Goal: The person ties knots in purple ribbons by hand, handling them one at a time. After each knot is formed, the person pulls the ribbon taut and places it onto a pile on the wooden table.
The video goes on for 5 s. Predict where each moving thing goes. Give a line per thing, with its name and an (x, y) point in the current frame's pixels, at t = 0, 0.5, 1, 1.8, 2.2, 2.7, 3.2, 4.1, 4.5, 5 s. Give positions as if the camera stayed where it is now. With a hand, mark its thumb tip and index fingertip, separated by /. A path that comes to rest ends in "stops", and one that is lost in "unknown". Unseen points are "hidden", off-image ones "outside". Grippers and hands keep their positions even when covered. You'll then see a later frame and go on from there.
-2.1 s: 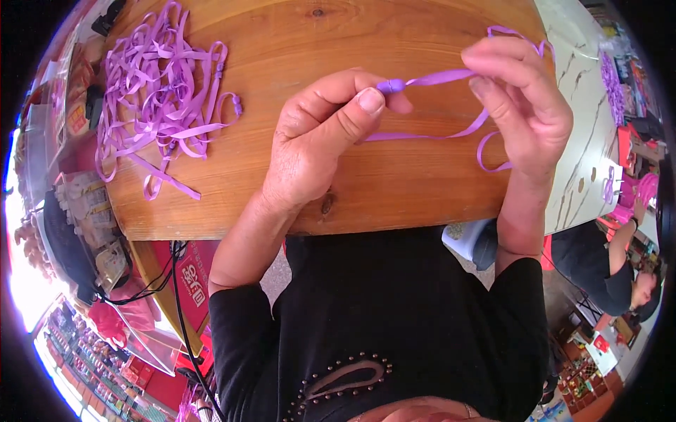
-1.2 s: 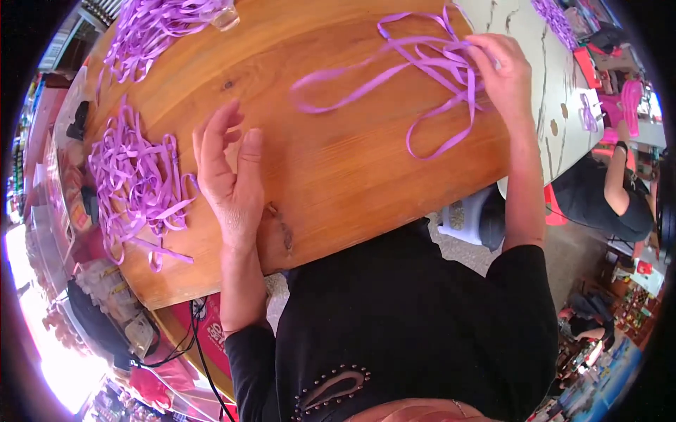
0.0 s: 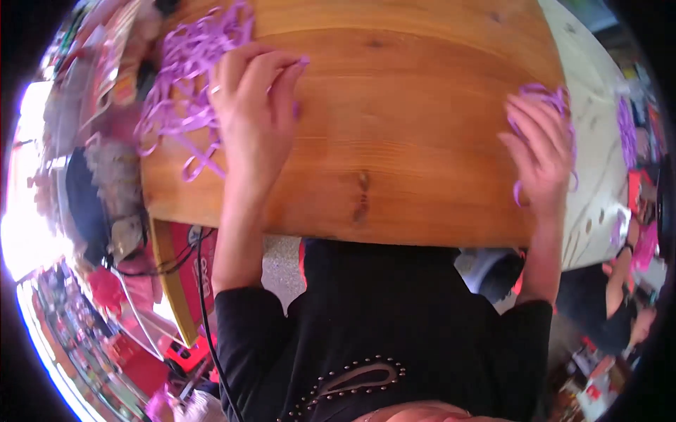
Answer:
purple ribbon with clasp: (302, 62) (451, 141) (395, 97) (377, 91) (360, 92) (373, 90) (381, 87) (385, 88) (399, 90) (399, 98)
left hand: (296, 73)/(291, 68) (417, 140)/(422, 125) (316, 97)/(317, 80) (476, 144)/(477, 136) (482, 141)/(483, 131) (469, 126)/(473, 119) (469, 132)/(474, 125) (466, 120)/(463, 115) (472, 127)/(470, 121) (462, 117)/(462, 107)
right hand: (509, 133)/(514, 103) (451, 159)/(442, 111) (544, 134)/(539, 121) (507, 140)/(508, 127) (493, 173)/(488, 163) (486, 133)/(485, 111) (479, 138)/(481, 114) (490, 130)/(498, 116) (504, 141)/(509, 135) (510, 133)/(503, 132)

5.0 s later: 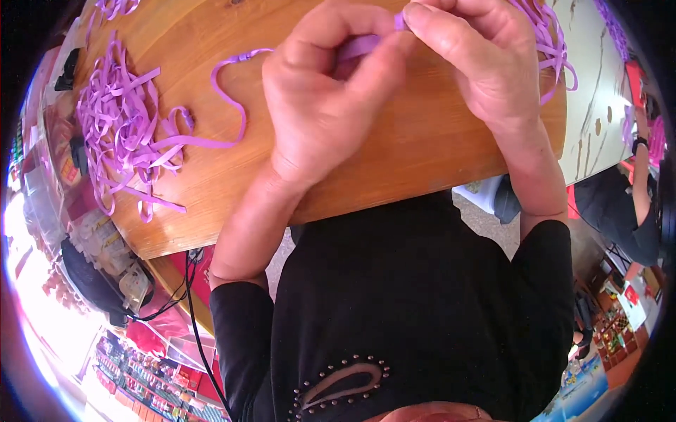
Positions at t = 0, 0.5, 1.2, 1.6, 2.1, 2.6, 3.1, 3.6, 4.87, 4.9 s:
purple ribbon with clasp: (248, 55) (247, 54) (239, 56) (247, 52) (244, 54) (243, 53) (221, 61) (237, 52) (252, 155) (274, 166)
small bunch of knotted purple ribbons: (549, 44) (549, 44) (549, 44) (549, 44) (549, 44) (549, 44) (549, 44) (548, 26) (583, 64) (583, 64)
left hand: (369, 31)/(367, 17) (334, 22)/(356, 11) (364, 29)/(371, 18) (394, 47)/(392, 27) (377, 42)/(376, 27) (374, 42)/(372, 33) (351, 30)/(349, 20) (347, 42)/(348, 30) unknown
right hand: (440, 27)/(427, 29) (442, 49)/(432, 33) (410, 30)/(410, 14) (460, 57)/(467, 54) (440, 0)/outside (423, 31)/(413, 9) (419, 26)/outside (424, 55)/outside (408, 191)/(368, 214) (417, 196)/(375, 218)

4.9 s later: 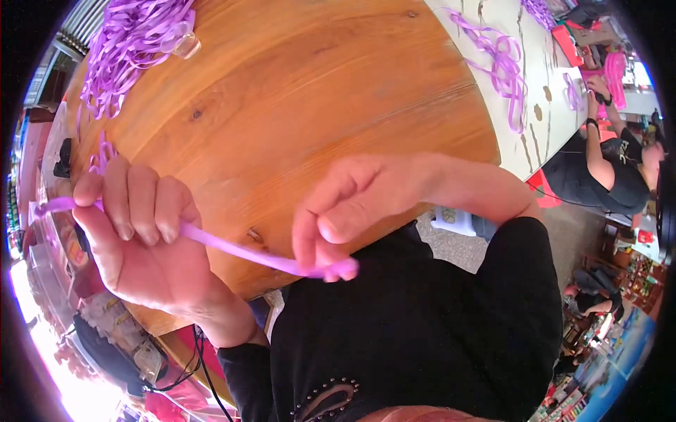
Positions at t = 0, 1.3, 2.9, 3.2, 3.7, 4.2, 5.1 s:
purple ribbon with clasp: (227, 247) (274, 155) (223, 192) (223, 193) (219, 195) (218, 196) (223, 193)
left hand: (71, 227)/(74, 211) (304, 140)/(301, 137) (310, 138)/(307, 134) (306, 137)/(300, 129) (303, 140)/(302, 131) (300, 139)/(295, 135) (304, 142)/(301, 134)
right hand: (324, 247)/(310, 268) (386, 113)/(370, 94) (350, 143)/(344, 136) (345, 138)/(317, 133) (326, 139)/(302, 125) (341, 136)/(307, 122) (324, 136)/(305, 124)

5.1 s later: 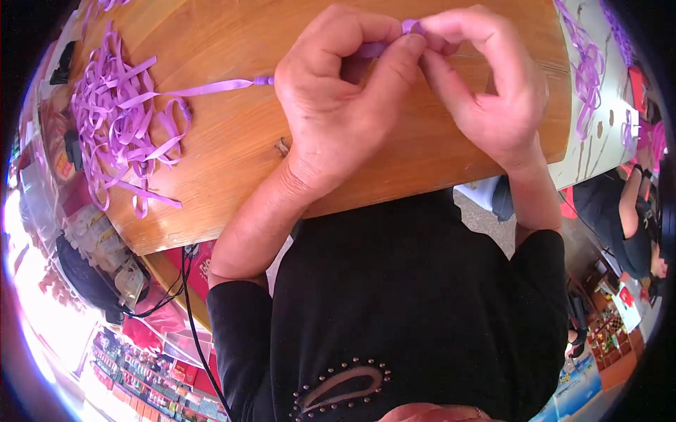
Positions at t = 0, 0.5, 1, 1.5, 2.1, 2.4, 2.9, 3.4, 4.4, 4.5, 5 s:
purple ribbon with clasp: (261, 80) (256, 89) (250, 95) (254, 96) (250, 93) (252, 90) (266, 84) stops
left hand: (398, 46)/(397, 34) (391, 42)/(397, 27) (378, 27)/(377, 17) (382, 39)/(383, 19) (372, 36)/(379, 17) (392, 38)/(391, 15) (405, 50)/(406, 26) (412, 58)/(419, 26) (409, 49)/(406, 33) stops
right hand: (441, 46)/(436, 18) (433, 31)/(424, 8) (420, 24)/outside (425, 22)/(423, 18) (450, 44)/(440, 45) (441, 17)/outside (449, 35)/(456, 19) (461, 30)/(467, 23) (444, 38)/(447, 5) (441, 33)/(445, 13) (458, 21)/(463, 7)

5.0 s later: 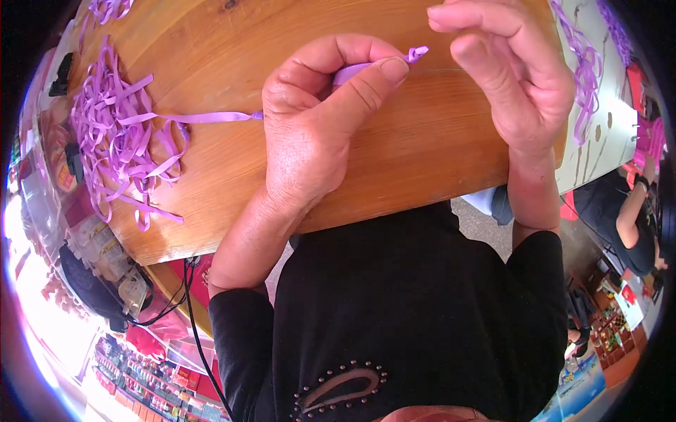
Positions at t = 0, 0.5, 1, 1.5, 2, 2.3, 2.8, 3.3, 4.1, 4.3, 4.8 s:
purple ribbon with clasp: (256, 115) (255, 118) (255, 119) (255, 120) (256, 120) (257, 119) (259, 118) (253, 120) (249, 123) (251, 122) (260, 89)
left hand: (392, 72)/(392, 58) (392, 75)/(392, 61) (391, 73)/(390, 60) (387, 74)/(384, 57) (388, 75)/(385, 59) (388, 73)/(386, 61) (393, 76)/(390, 65) (390, 71)/(386, 59) (393, 69)/(390, 63) (387, 70)/(380, 60) (252, 112)/(242, 91)
right hand: (446, 40)/(450, 25) (436, 39)/(442, 40) (437, 46)/(444, 44) (437, 38)/(437, 35) (434, 45)/(435, 39) (449, 27)/(450, 22) (437, 46)/(441, 45) (431, 81)/(415, 24) (429, 78)/(416, 33) (518, 25)/(512, 4) (559, 5)/outside

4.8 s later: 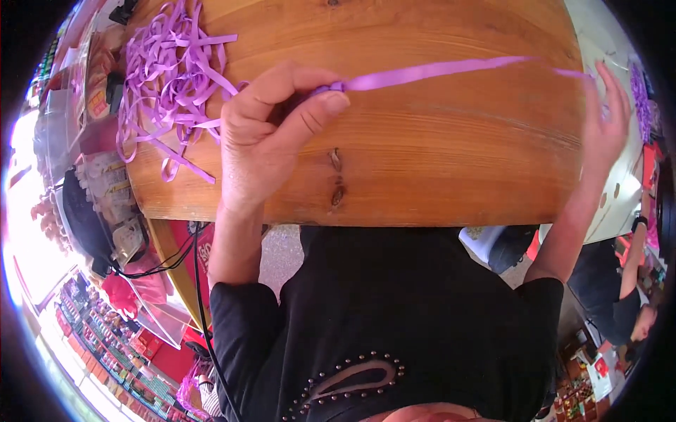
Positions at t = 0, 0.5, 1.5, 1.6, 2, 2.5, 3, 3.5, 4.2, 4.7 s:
purple ribbon with clasp: (354, 84) (285, 125) (481, 127) (467, 124) (376, 77) (370, 81) (373, 85) (406, 114) (423, 87) (425, 92)
left hand: (341, 101)/(338, 80) (418, 153)/(415, 137) (459, 147)/(459, 137) (429, 144)/(425, 130) (199, 142)/(188, 130) (161, 166)/(161, 160) (128, 136)/(135, 123) (287, 68)/(298, 57) (406, 96)/(406, 71) (416, 112)/(412, 94)
right hand: (594, 81)/(601, 66) (434, 152)/(416, 115) (515, 133)/(522, 111) (533, 129)/(540, 113) (627, 130)/(627, 119) (649, 131)/(645, 115) unknown

